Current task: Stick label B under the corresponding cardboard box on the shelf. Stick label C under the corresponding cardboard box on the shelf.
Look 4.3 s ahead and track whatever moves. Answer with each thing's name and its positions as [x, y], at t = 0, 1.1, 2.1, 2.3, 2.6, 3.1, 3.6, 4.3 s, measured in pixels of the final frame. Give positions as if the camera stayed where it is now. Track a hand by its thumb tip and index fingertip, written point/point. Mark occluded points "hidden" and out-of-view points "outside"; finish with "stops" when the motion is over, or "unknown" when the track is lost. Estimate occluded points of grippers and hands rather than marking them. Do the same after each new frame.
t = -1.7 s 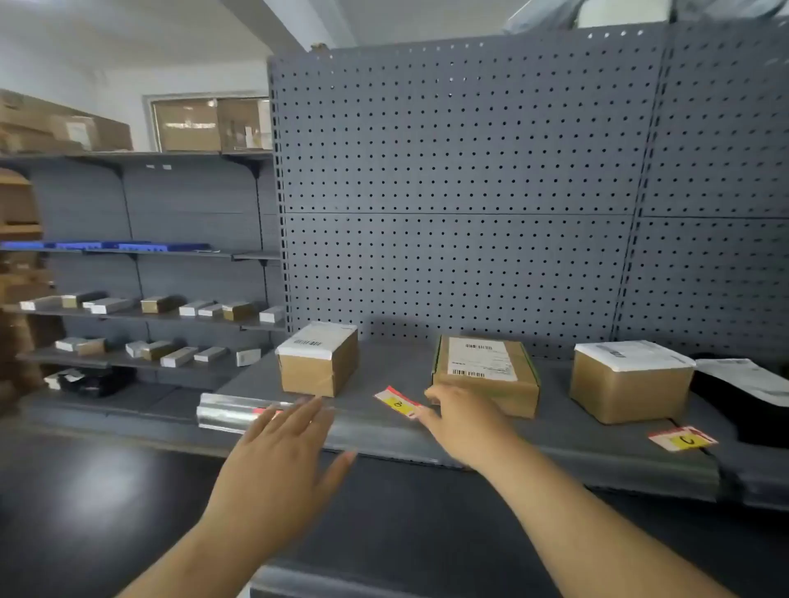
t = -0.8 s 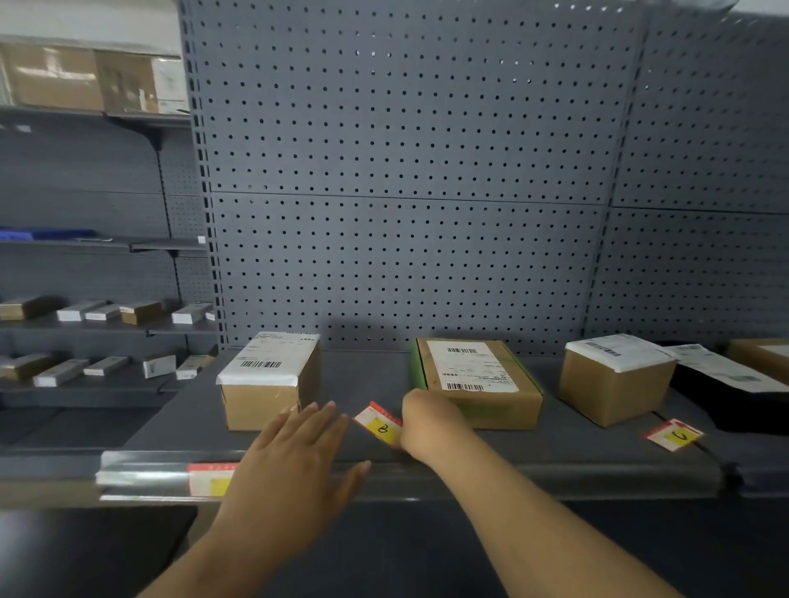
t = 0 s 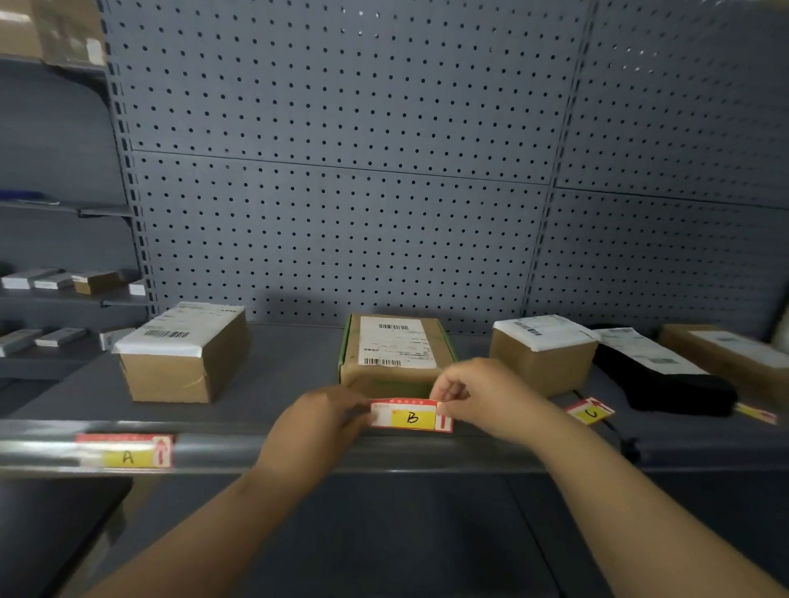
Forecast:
red and yellow label B: [411, 415] [408, 429] [412, 435] stops
left hand: [372, 413]/[375, 409] [373, 424]/[377, 433] [382, 428]/[378, 435] [378, 427]/[376, 434] [374, 423]/[371, 429] [401, 402]/[396, 403] [588, 415]/[555, 405] [582, 412]/[552, 401]
right hand: [433, 407]/[426, 406] [432, 418]/[423, 413] [436, 423]/[426, 417] [434, 423]/[424, 418] [430, 424]/[421, 417] [468, 407]/[463, 391] [611, 402]/[600, 382] [593, 414]/[579, 398]

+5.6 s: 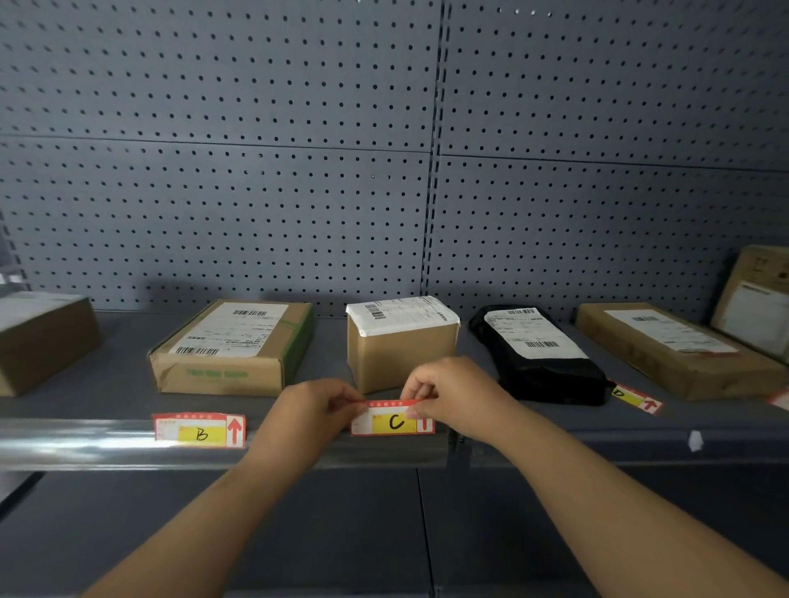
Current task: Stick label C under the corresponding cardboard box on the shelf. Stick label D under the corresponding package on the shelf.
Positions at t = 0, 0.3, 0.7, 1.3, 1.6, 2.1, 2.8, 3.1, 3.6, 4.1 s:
red and yellow label C: [393, 418] [394, 427] [400, 435] [408, 436] [410, 436] [410, 437] [398, 437] stops
left hand: [362, 408]/[370, 410] [363, 419]/[371, 418] [371, 425]/[378, 424] [382, 425]/[387, 424] [381, 426]/[387, 425] [382, 422]/[385, 425] [414, 411]/[405, 397] [516, 409]/[495, 397] [611, 408]/[572, 403] [616, 421]/[573, 419]
right hand: [403, 411]/[398, 403] [408, 418]/[403, 410] [409, 425]/[412, 420] [421, 426]/[421, 420] [421, 425]/[423, 420] [424, 427]/[424, 421] [461, 407]/[464, 390] [554, 383]/[554, 369] [649, 403]/[677, 402] [648, 402]/[654, 395]

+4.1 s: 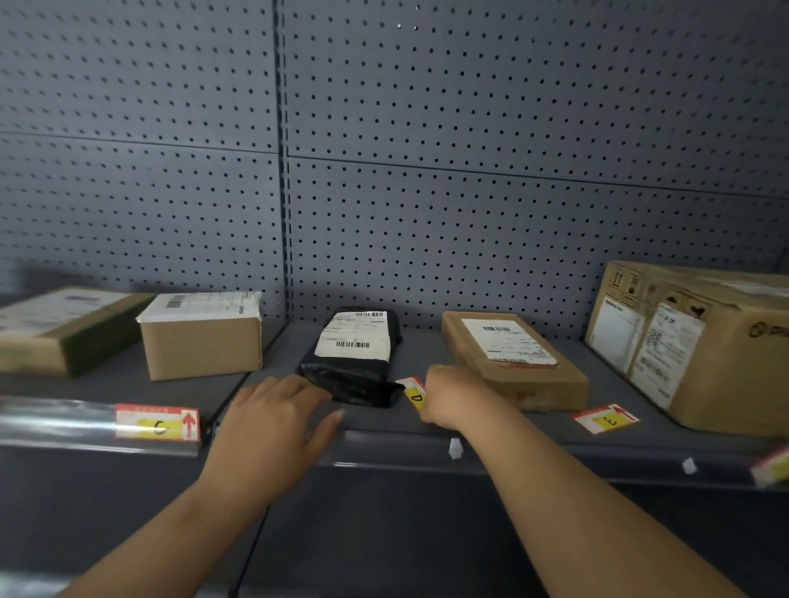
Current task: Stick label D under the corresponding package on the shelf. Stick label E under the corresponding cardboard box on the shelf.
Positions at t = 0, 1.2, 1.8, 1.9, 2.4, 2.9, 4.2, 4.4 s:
red and yellow label D: [415, 393] [340, 415] [338, 426] stops
left hand: [339, 418]/[323, 416] [307, 393]/[312, 367] [313, 413]/[320, 408] [312, 414]/[319, 411] [312, 420]/[321, 413] [312, 417]/[323, 407] [552, 409]/[528, 403] [589, 417]/[567, 410]
right hand: [432, 407]/[436, 400] [356, 402]/[349, 396] [359, 414]/[357, 412] [359, 416]/[356, 412] [359, 422]/[358, 417] [362, 420]/[359, 416] [601, 394]/[593, 373] [632, 410]/[620, 384]

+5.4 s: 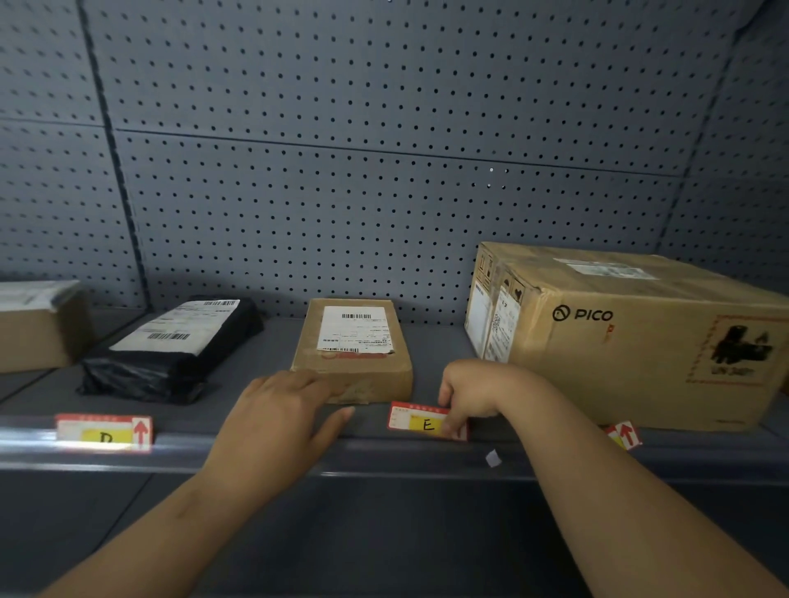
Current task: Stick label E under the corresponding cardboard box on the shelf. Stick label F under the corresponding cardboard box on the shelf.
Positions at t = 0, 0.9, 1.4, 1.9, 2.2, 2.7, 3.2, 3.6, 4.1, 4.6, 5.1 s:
red and yellow label E: [428, 422] [350, 429] [345, 439] stops
red and yellow label F: [619, 438] [619, 438] [619, 438] [619, 438] [619, 438] [619, 438] [619, 438] [619, 438] [619, 438] [583, 446] [601, 447]
left hand: [348, 412]/[341, 402] [317, 420]/[316, 428] [313, 428]/[312, 436] [313, 429]/[310, 436] [310, 428]/[305, 439] [312, 422]/[309, 422] [311, 425]/[312, 432] [315, 417]/[315, 420] [484, 421]/[471, 412] [601, 462]/[580, 438] [597, 439]/[586, 427]
right hand: [440, 433]/[442, 413] [363, 415]/[360, 412] [359, 427]/[355, 421] [361, 427]/[359, 422] [360, 428]/[359, 423] [361, 408]/[363, 410] [369, 419]/[367, 422] [376, 409]/[376, 408] [536, 399]/[526, 393] [624, 422]/[609, 415] [641, 426]/[639, 430]

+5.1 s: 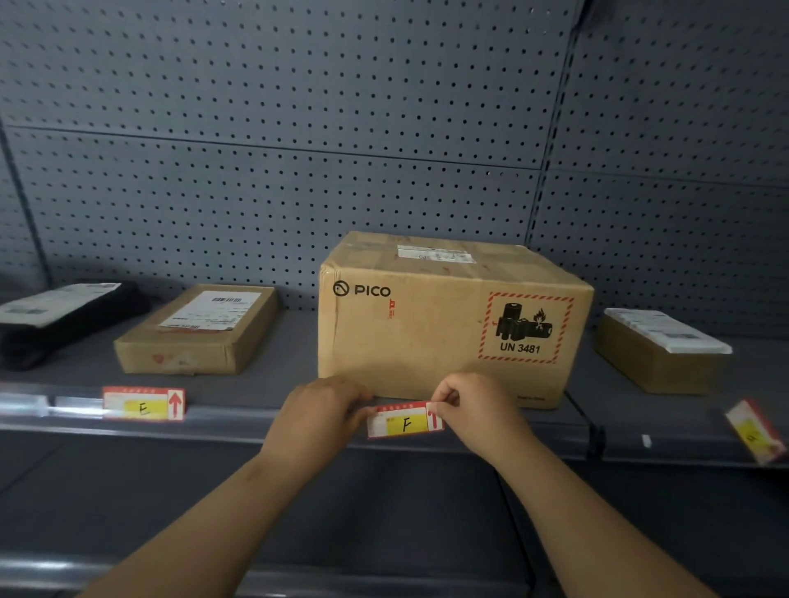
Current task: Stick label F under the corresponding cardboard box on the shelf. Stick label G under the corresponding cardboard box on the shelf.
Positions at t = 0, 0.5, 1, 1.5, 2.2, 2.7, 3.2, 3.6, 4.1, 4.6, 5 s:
red and yellow label G: [755, 432] [755, 432] [755, 432] [755, 432] [755, 432] [755, 432] [755, 432] [751, 432] [748, 440] [734, 436] [738, 438]
left hand: [374, 407]/[376, 397] [388, 406]/[389, 408] [388, 404]/[393, 406] [390, 403]/[395, 403] [394, 395]/[395, 394] [485, 396]/[471, 393] [661, 406]/[625, 401] [712, 405]/[680, 393] [718, 421]/[699, 420] [704, 419]/[693, 425] [715, 412]/[709, 417]
right hand: [429, 398]/[430, 402] [441, 403]/[444, 404] [441, 400]/[440, 402] [442, 401]/[441, 400] [447, 387]/[447, 376] [530, 389]/[529, 379] [743, 393]/[736, 378] [748, 416]/[731, 410] [725, 417]/[709, 415] [752, 433]/[743, 421] [752, 432]/[745, 425]

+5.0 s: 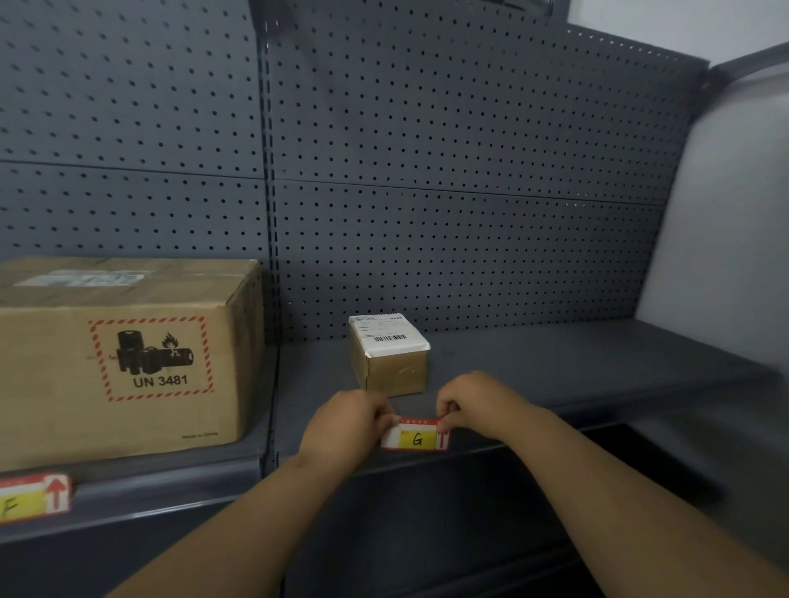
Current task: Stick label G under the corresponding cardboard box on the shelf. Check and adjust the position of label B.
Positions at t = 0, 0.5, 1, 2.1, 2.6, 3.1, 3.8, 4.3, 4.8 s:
left hand: [397, 413]/[397, 419] [394, 421]/[392, 425] [395, 421]/[393, 424] [355, 410]/[339, 403] outside unknown
right hand: [435, 425]/[436, 419] [435, 426]/[443, 423] [435, 421]/[437, 417] [399, 415]/[395, 392] [130, 489]/[178, 462] outside unknown

